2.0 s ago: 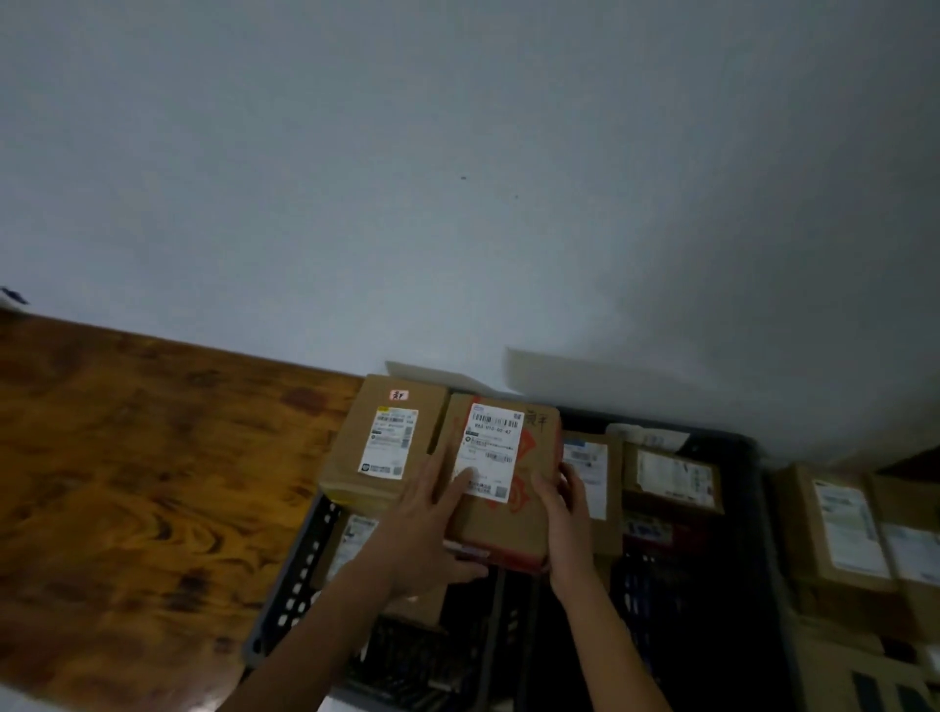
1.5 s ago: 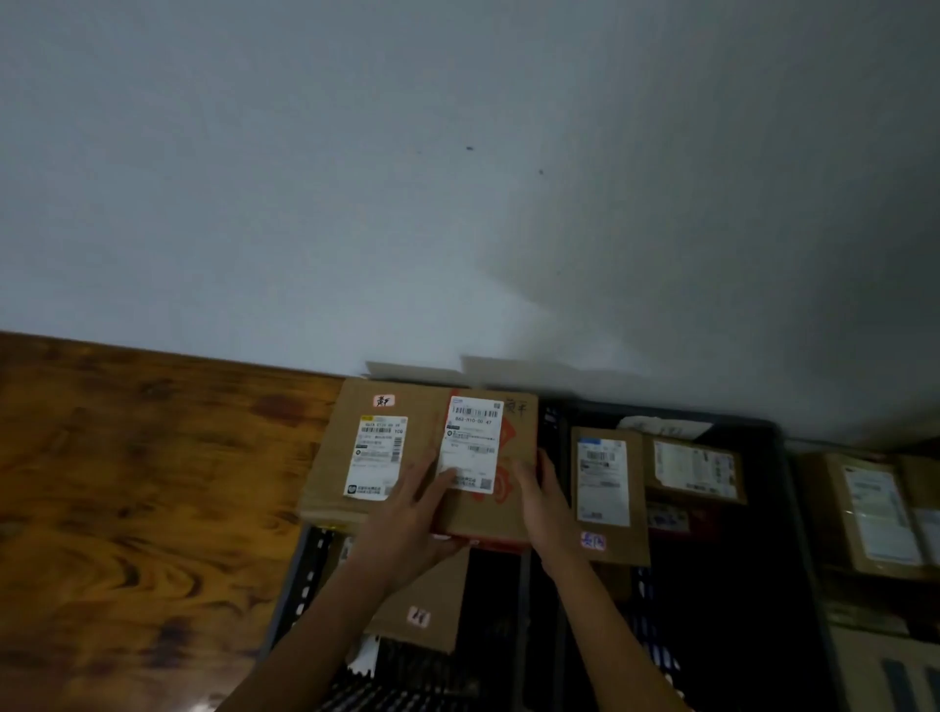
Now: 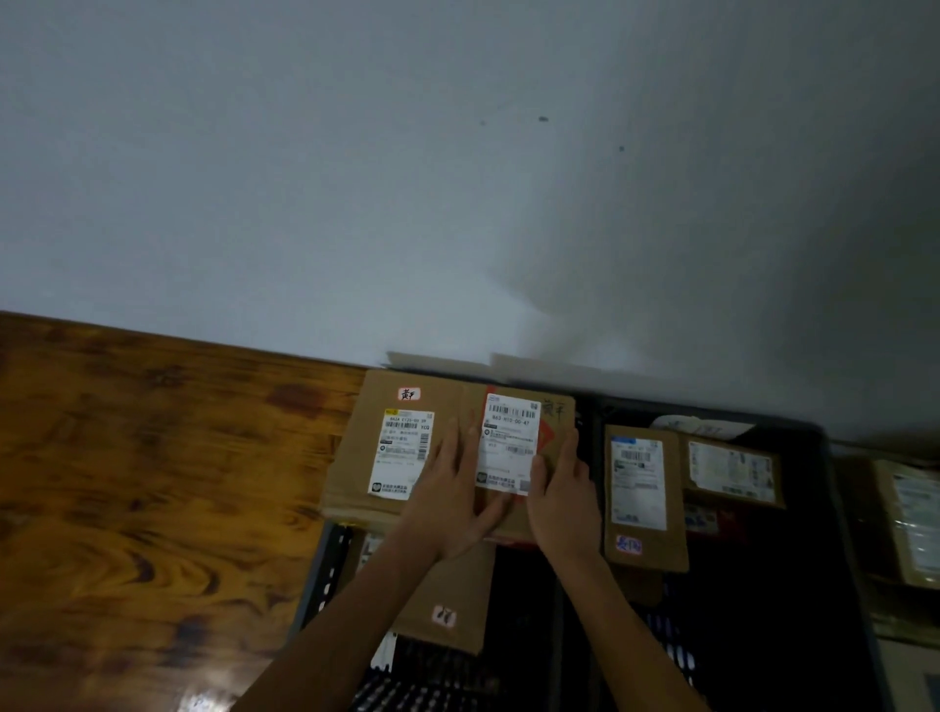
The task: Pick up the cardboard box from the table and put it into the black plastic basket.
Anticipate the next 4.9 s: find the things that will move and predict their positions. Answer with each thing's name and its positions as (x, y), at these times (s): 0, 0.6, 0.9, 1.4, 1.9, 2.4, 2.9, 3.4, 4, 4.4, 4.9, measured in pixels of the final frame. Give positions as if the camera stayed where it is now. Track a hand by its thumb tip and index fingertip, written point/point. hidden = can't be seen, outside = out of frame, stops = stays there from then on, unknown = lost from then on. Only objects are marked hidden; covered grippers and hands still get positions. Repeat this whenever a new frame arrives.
left hand: (512, 490)/(469, 416) (505, 544)/(472, 458) (494, 533)/(481, 434) (492, 534)/(478, 434) (493, 479)/(472, 422) (477, 494)/(469, 442) (475, 498)/(467, 440) (464, 488)/(441, 424) outside/(157, 637) unknown
right hand: (538, 457)/(574, 428) (488, 509)/(543, 447) (479, 537)/(531, 450) (483, 532)/(524, 455) (511, 472)/(540, 436) (503, 482)/(522, 443) (501, 481)/(518, 444) (521, 485)/(539, 447) outside/(451, 567) unknown

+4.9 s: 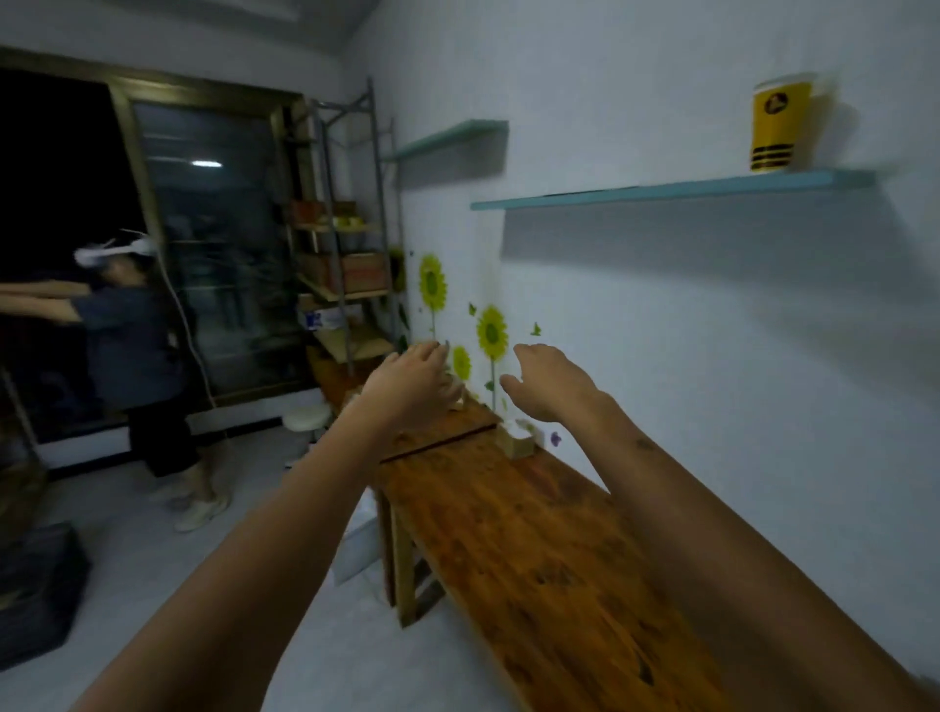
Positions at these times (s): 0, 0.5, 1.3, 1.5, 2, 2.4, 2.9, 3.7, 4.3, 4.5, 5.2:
small taped cardboard box with yellow-cornered label: (514, 437) (514, 437) (514, 437) (514, 437) (514, 437) (514, 437) (497, 447) (448, 375) (408, 369) stops
left hand: (464, 378)/(447, 343) (315, 341)/(301, 320) (322, 331)/(319, 322) (356, 334)/(357, 324) (437, 355)/(442, 350) (468, 390)/(474, 390) (483, 412)/(486, 414) (431, 338)/(437, 335) (400, 320)/(403, 320) (396, 318)/(400, 319) (385, 316)/(397, 316)
right hand: (504, 373)/(518, 356) (360, 329)/(367, 326) (359, 327)/(368, 327) (392, 334)/(404, 332) (465, 363)/(477, 366) (481, 401)/(485, 408) (490, 422)/(495, 425) (419, 343)/(430, 356) (378, 328)/(402, 336) (379, 332)/(400, 336) (373, 326)/(395, 331)

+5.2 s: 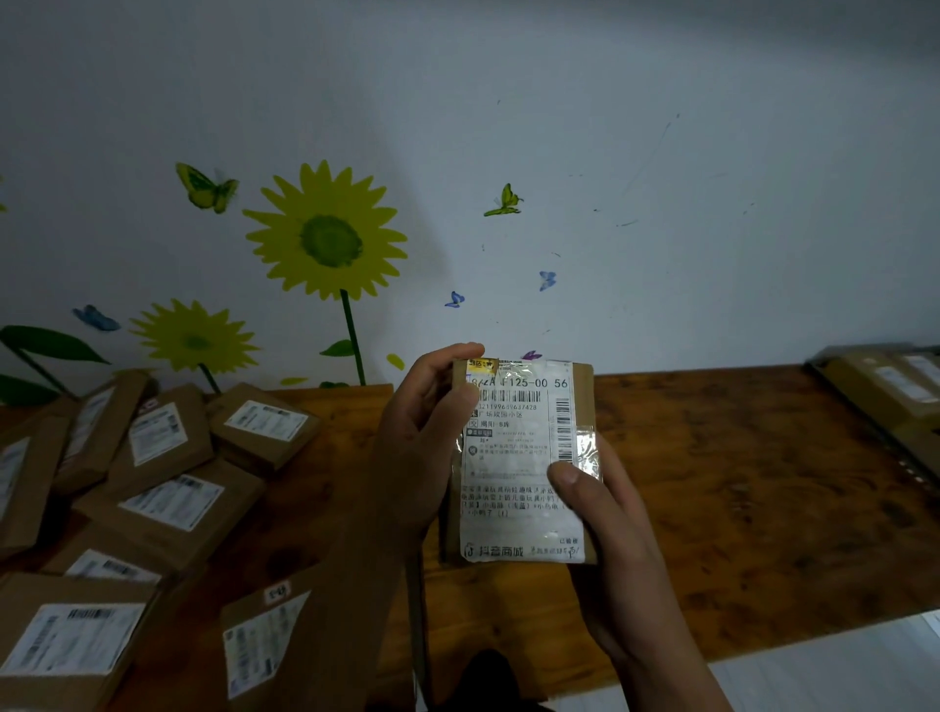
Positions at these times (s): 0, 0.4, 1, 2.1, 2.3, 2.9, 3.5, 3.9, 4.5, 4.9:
small taped cardboard box with yellow-cornered label: (521, 461) (521, 466) (516, 473) (518, 467) (522, 467) (539, 464) (540, 466) (536, 468) (509, 501) (505, 496)
left hand: (471, 392)/(486, 355) (468, 403)/(480, 355) (470, 438)/(471, 347) (480, 470)/(461, 359) (484, 473)/(463, 357) (498, 493)/(469, 366) (491, 537)/(481, 398) (486, 535)/(468, 393) (485, 523)/(446, 393) (483, 526)/(443, 386)
right hand: (541, 478)/(544, 412) (549, 486)/(545, 415) (546, 497)/(540, 423) (547, 488)/(541, 424) (550, 485)/(543, 422) (565, 485)/(560, 424) (566, 485)/(561, 429) (561, 487)/(556, 431) (524, 547)/(560, 434) (515, 562)/(533, 442)

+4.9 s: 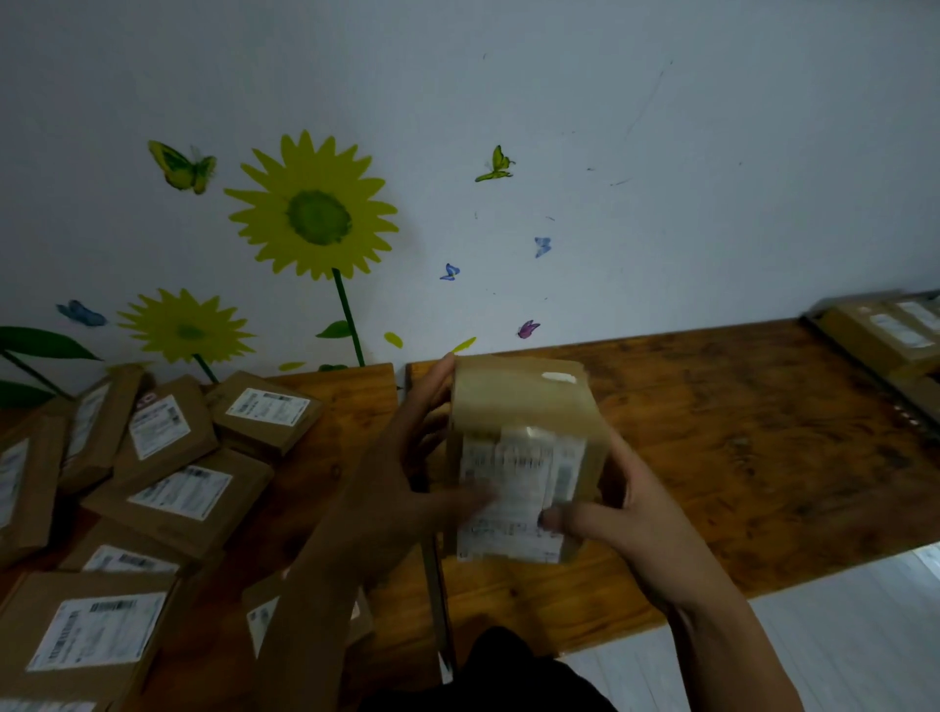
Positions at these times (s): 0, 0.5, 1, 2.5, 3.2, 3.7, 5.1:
small taped cardboard box with yellow-cornered label: (523, 458) (516, 451) (539, 440) outside outside outside outside
left hand: (504, 488)/(452, 352) (470, 372)/(473, 397) (499, 423)/(490, 395) outside outside outside outside
right hand: (538, 520)/(546, 404) (556, 403)/(515, 423) (581, 431)/(546, 418) outside outside outside outside

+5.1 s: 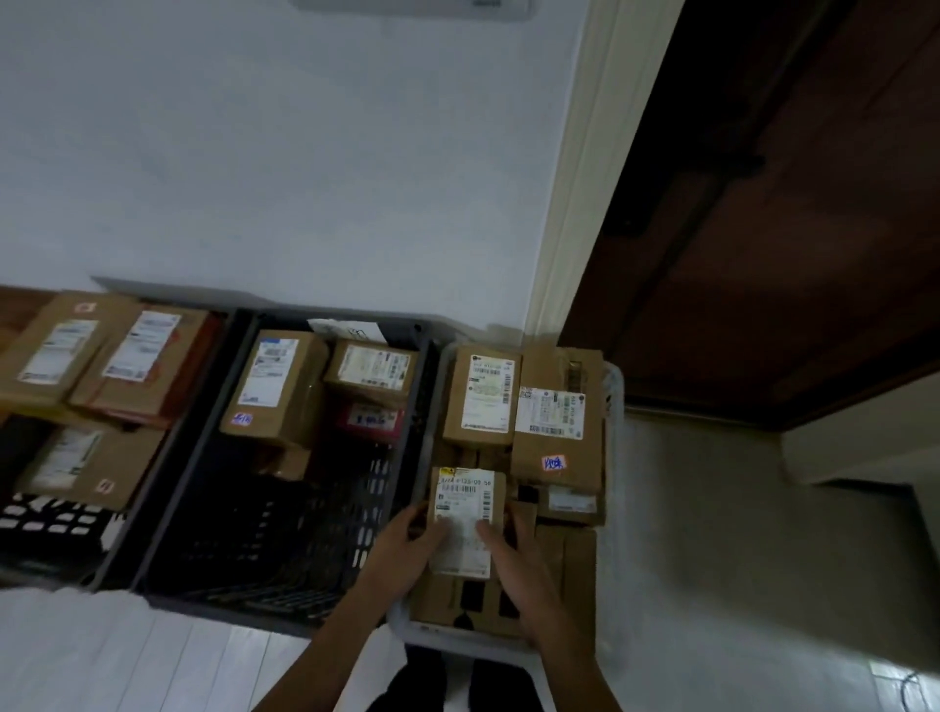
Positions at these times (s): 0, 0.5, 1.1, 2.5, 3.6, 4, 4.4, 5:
small taped cardboard box with yellow-cornered label: (467, 523) (396, 484) (305, 473) (361, 468) (362, 468) (352, 465) (355, 477) (355, 477)
left hand: (447, 515)/(448, 504) (365, 491)/(357, 471) (266, 479)/(268, 459) (311, 533)/(308, 493) (315, 525)/(313, 498) (298, 520)/(299, 503) (289, 470)/(293, 454) (89, 372)/(76, 316)
right hand: (476, 519)/(485, 500) (401, 483)/(421, 460) (273, 465)/(332, 450) (359, 459)/(376, 451) (338, 494)/(383, 455) (330, 471)/(366, 434) (318, 433)/(341, 410) (197, 337)/(227, 299)

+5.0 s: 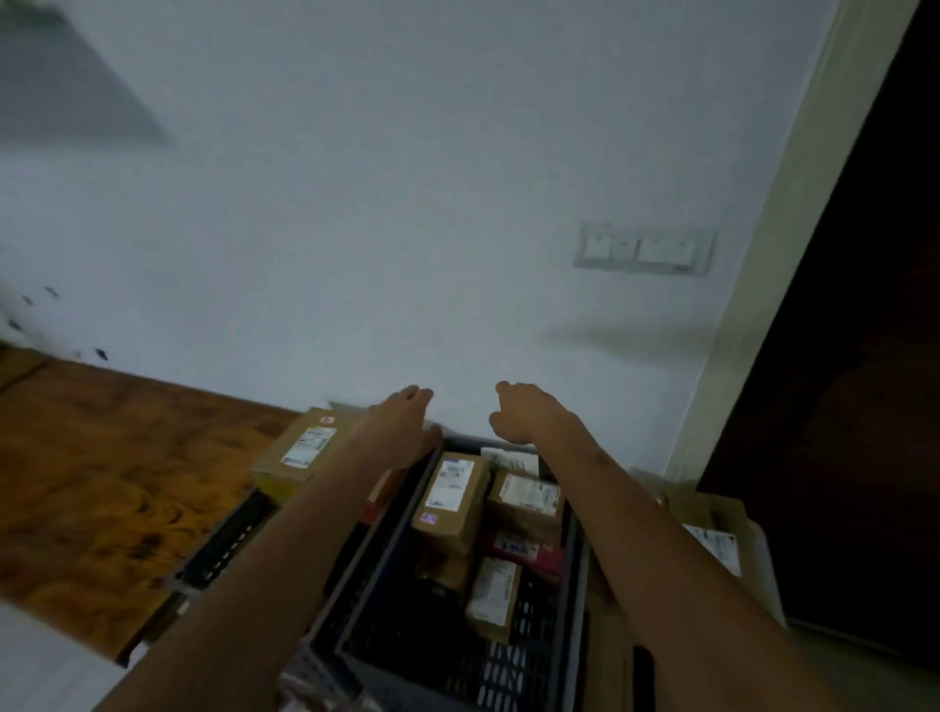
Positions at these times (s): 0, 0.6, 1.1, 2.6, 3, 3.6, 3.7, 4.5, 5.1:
left hand: (438, 424)/(427, 394) (16, 339)/outside outside outside outside outside outside outside outside
right hand: (496, 412)/(503, 395) (107, 306)/(141, 260) outside outside outside outside outside outside outside

